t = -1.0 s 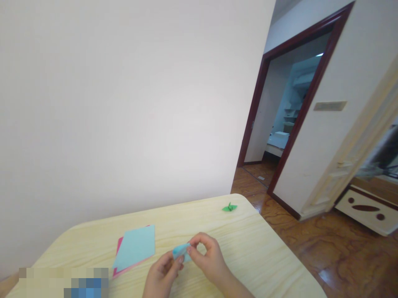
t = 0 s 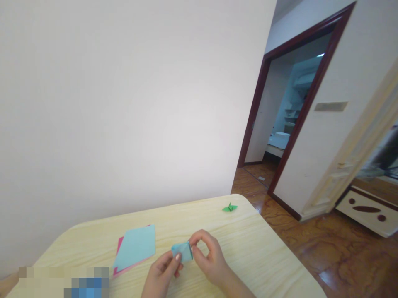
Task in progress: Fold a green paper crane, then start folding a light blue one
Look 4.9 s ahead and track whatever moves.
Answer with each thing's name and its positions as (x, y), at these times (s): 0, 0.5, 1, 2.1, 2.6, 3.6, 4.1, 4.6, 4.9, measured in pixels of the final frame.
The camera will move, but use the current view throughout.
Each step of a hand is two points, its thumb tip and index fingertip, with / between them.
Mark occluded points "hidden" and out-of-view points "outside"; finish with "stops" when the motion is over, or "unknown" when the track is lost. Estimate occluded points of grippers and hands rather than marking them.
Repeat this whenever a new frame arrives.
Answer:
folded light blue origami paper: (182, 252) (183, 254) (183, 254) (182, 254) (184, 259) (176, 265) (174, 258) (178, 263) (178, 258)
left hand: (184, 254)/(182, 269) (185, 255)/(184, 267) (185, 255)/(182, 267) (186, 255)/(184, 264) (183, 253)/(182, 256) (179, 252)/(178, 256) (173, 248)/(172, 252) (181, 253)/(177, 257) (177, 250)/(175, 259)
right hand: (194, 248)/(191, 247) (193, 247)/(189, 248) (192, 248)/(189, 250) (190, 246)/(189, 249) (188, 246)/(188, 250) (182, 263)/(183, 265) (180, 256)/(183, 260) (186, 257)/(185, 261) (186, 253)/(186, 258)

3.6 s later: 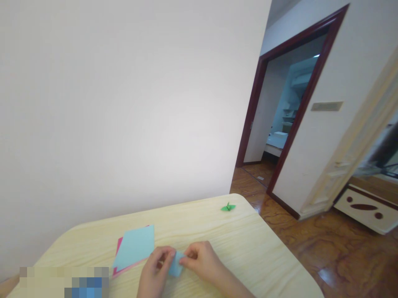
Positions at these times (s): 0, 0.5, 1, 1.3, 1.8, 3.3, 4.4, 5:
folded light blue origami paper: (175, 264) (173, 258) (177, 263) (177, 257) (177, 254) (181, 261) (188, 263) (185, 252)
left hand: (178, 252)/(177, 255) (172, 248)/(171, 251) (180, 253)/(176, 257) (176, 250)/(174, 259) (178, 255)/(178, 255) (177, 252)/(178, 255) (180, 253)/(179, 264) (179, 257)/(178, 243)
right hand: (181, 262)/(182, 264) (179, 256)/(182, 260) (185, 256)/(184, 261) (185, 252)/(184, 257) (187, 256)/(186, 256) (185, 251)/(190, 248) (191, 241)/(189, 245) (186, 262)/(183, 244)

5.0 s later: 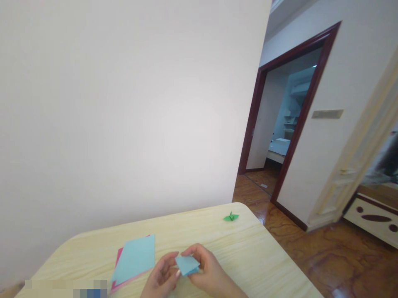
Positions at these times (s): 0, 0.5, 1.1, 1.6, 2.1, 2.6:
left hand: (181, 270)/(179, 255) (182, 273)/(182, 270) (186, 270)/(185, 264) (184, 269)/(184, 268) (185, 270)/(182, 275) (183, 267)/(182, 275)
right hand: (188, 276)/(185, 256) (184, 277)/(187, 261) (186, 266)/(193, 249) (187, 261)/(189, 252) (187, 264)/(192, 259) (187, 265)/(192, 262)

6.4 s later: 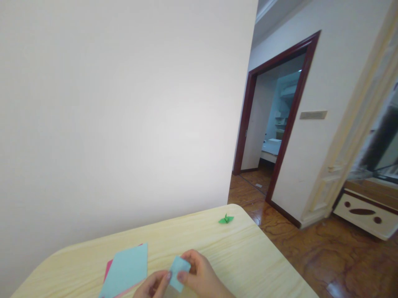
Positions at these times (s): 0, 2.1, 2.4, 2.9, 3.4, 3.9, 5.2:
folded light blue origami paper: (179, 272) (182, 278) (182, 277) (171, 266) (174, 278) (174, 282) (183, 272)
right hand: (177, 276)/(180, 266) (180, 270)/(185, 279) (182, 264)/(187, 277) (178, 273)/(181, 273) (184, 274)/(184, 277) (183, 274)/(184, 275) (193, 273)/(189, 269)

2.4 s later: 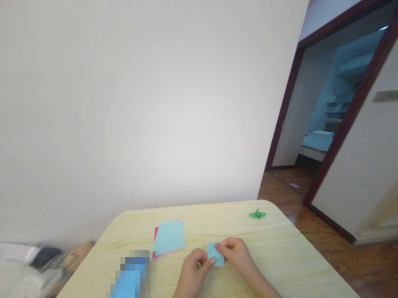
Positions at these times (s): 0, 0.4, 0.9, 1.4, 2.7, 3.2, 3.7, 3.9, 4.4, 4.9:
folded light blue origami paper: (215, 254) (206, 243) (209, 253) (209, 256) (215, 251) (216, 256) (216, 259) stops
left hand: (215, 257)/(209, 268) (207, 247)/(204, 260) (207, 248)/(206, 248) (207, 248)/(206, 249) (216, 275)/(218, 260) (217, 285)/(216, 264) unknown
right hand: (215, 244)/(219, 256) (213, 250)/(214, 251) (217, 253)/(217, 255) (216, 252)/(217, 254) (224, 255)/(220, 250) (222, 249)/(217, 246) (223, 257)/(216, 257) (222, 259)/(217, 261) (221, 259)/(216, 261) (220, 262)/(217, 262)

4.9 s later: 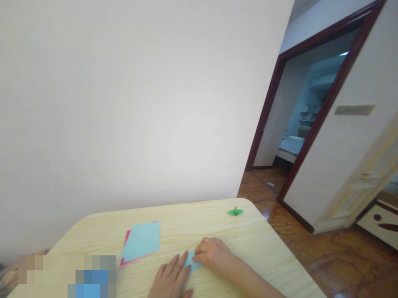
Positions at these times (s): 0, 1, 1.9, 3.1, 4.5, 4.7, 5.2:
folded light blue origami paper: (193, 260) (195, 259) (194, 275) (193, 273) stops
left hand: (186, 289)/(191, 268) (180, 274)/(192, 256) (187, 277)/(195, 274) (189, 281)/(195, 274) outside/(198, 280) outside/(199, 282) outside/(194, 280)
right hand: (195, 262)/(193, 262) (210, 264)/(200, 259) (201, 267)/(197, 265) (201, 269)/(200, 269) (202, 268)/(201, 269) (204, 267)/(202, 265) (196, 264)/(199, 257)

